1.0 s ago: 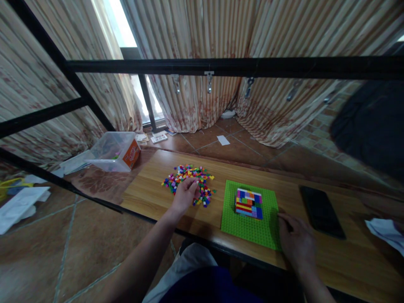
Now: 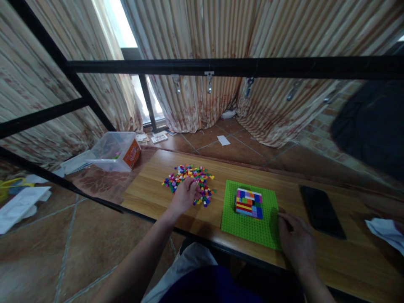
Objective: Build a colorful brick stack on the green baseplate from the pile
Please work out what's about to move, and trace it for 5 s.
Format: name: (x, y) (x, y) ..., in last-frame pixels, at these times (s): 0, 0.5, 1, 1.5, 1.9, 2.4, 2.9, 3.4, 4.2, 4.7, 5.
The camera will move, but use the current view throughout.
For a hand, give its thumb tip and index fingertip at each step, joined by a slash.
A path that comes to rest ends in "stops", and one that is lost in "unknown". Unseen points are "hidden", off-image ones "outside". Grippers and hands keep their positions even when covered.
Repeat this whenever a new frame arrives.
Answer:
small pale brick: hidden hidden hidden hidden hidden hidden (230, 193) (241, 198) hidden hidden hidden
left hand: (200, 182)/(198, 187) (197, 183)/(197, 188) (195, 184)/(194, 190) (197, 187)/(199, 193) (195, 185)/(197, 192) (197, 182)/(197, 187) (231, 198)/(234, 196) (239, 201)/(242, 204) (259, 207)/(259, 204) stops

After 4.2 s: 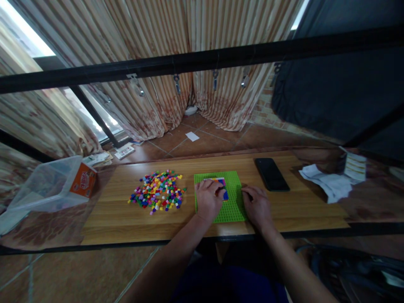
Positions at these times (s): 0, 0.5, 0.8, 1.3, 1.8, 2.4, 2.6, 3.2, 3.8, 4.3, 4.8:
left hand: (224, 191)/(224, 189) (222, 189)/(222, 188) (224, 190)/(222, 190) (227, 192)/(225, 189) (224, 192)/(224, 188) (222, 193)/(223, 186) (211, 197)/(212, 187) (203, 208)/(206, 199) (204, 208)/(208, 201) stops
right hand: (245, 192)/(240, 191) (244, 192)/(240, 191) (245, 192)/(241, 191) (244, 193)/(241, 192) (245, 193)/(241, 192) (245, 193)/(241, 192) (245, 192)/(242, 191) (222, 189)/(225, 189) stops

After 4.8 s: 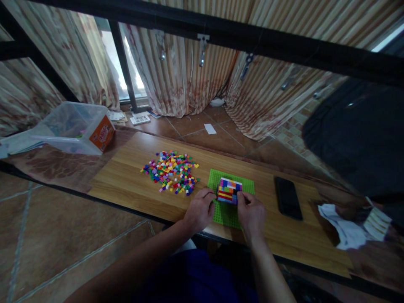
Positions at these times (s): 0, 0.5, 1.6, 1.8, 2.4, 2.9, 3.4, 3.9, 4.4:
small blue brick: hidden hidden hidden hidden (190, 191) (208, 194) (244, 198) (241, 199) (235, 194)
left hand: (213, 204)/(219, 200) (213, 205)/(219, 201) (203, 205)/(209, 202) (181, 201)/(186, 198) (174, 193)/(176, 187) stops
right hand: (240, 192)/(237, 195) (240, 187)/(243, 190) (262, 199)/(258, 200) (243, 201)/(241, 199) (192, 192)/(191, 191) (209, 197)/(208, 196) (246, 197)/(245, 196) (244, 197)/(241, 198) (237, 197)/(234, 195)

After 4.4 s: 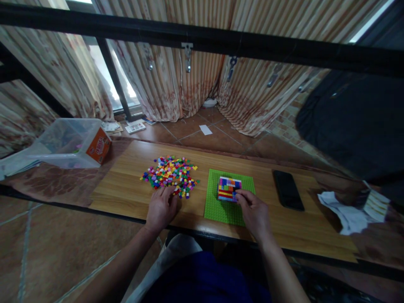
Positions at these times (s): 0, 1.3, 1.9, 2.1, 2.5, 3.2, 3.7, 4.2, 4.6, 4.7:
right hand: (238, 195)/(234, 193) (233, 193)/(229, 192) (233, 198)/(228, 191) (233, 199)/(228, 191) (222, 202)/(218, 194) (193, 193)/(190, 191) (188, 192)/(184, 189) (179, 195)/(176, 189) (177, 196)/(174, 195) (177, 196)/(174, 196)

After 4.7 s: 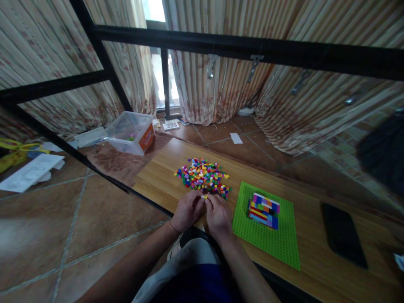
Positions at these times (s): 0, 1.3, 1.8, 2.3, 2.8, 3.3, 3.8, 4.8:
small yellow brick: (206, 197) (262, 222) (290, 222) (277, 212) stops
right hand: (207, 198)/(203, 197) (266, 221)/(265, 215) (291, 221)/(288, 218) (279, 213)/(276, 211) (283, 214)/(280, 211) (279, 207)/(277, 205) (277, 207)/(275, 205) (202, 176)/(199, 174)

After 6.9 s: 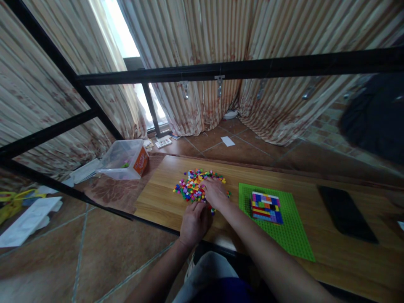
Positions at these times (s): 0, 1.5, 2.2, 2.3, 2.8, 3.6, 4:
small yellow brick: hidden hidden (202, 208) (202, 207) (201, 207) (201, 206) (249, 203)
left hand: (207, 210)/(211, 207) (206, 209)/(209, 205) (204, 211)/(206, 205) (203, 211)/(206, 204) (202, 210)/(204, 204) (200, 209)/(204, 201) (205, 210)/(207, 205)
right hand: (204, 188)/(199, 187) (205, 189)/(201, 190) (206, 208)/(202, 202) (207, 207)/(202, 203) (206, 206)/(203, 209) (205, 207)/(200, 209) (252, 207)/(248, 205)

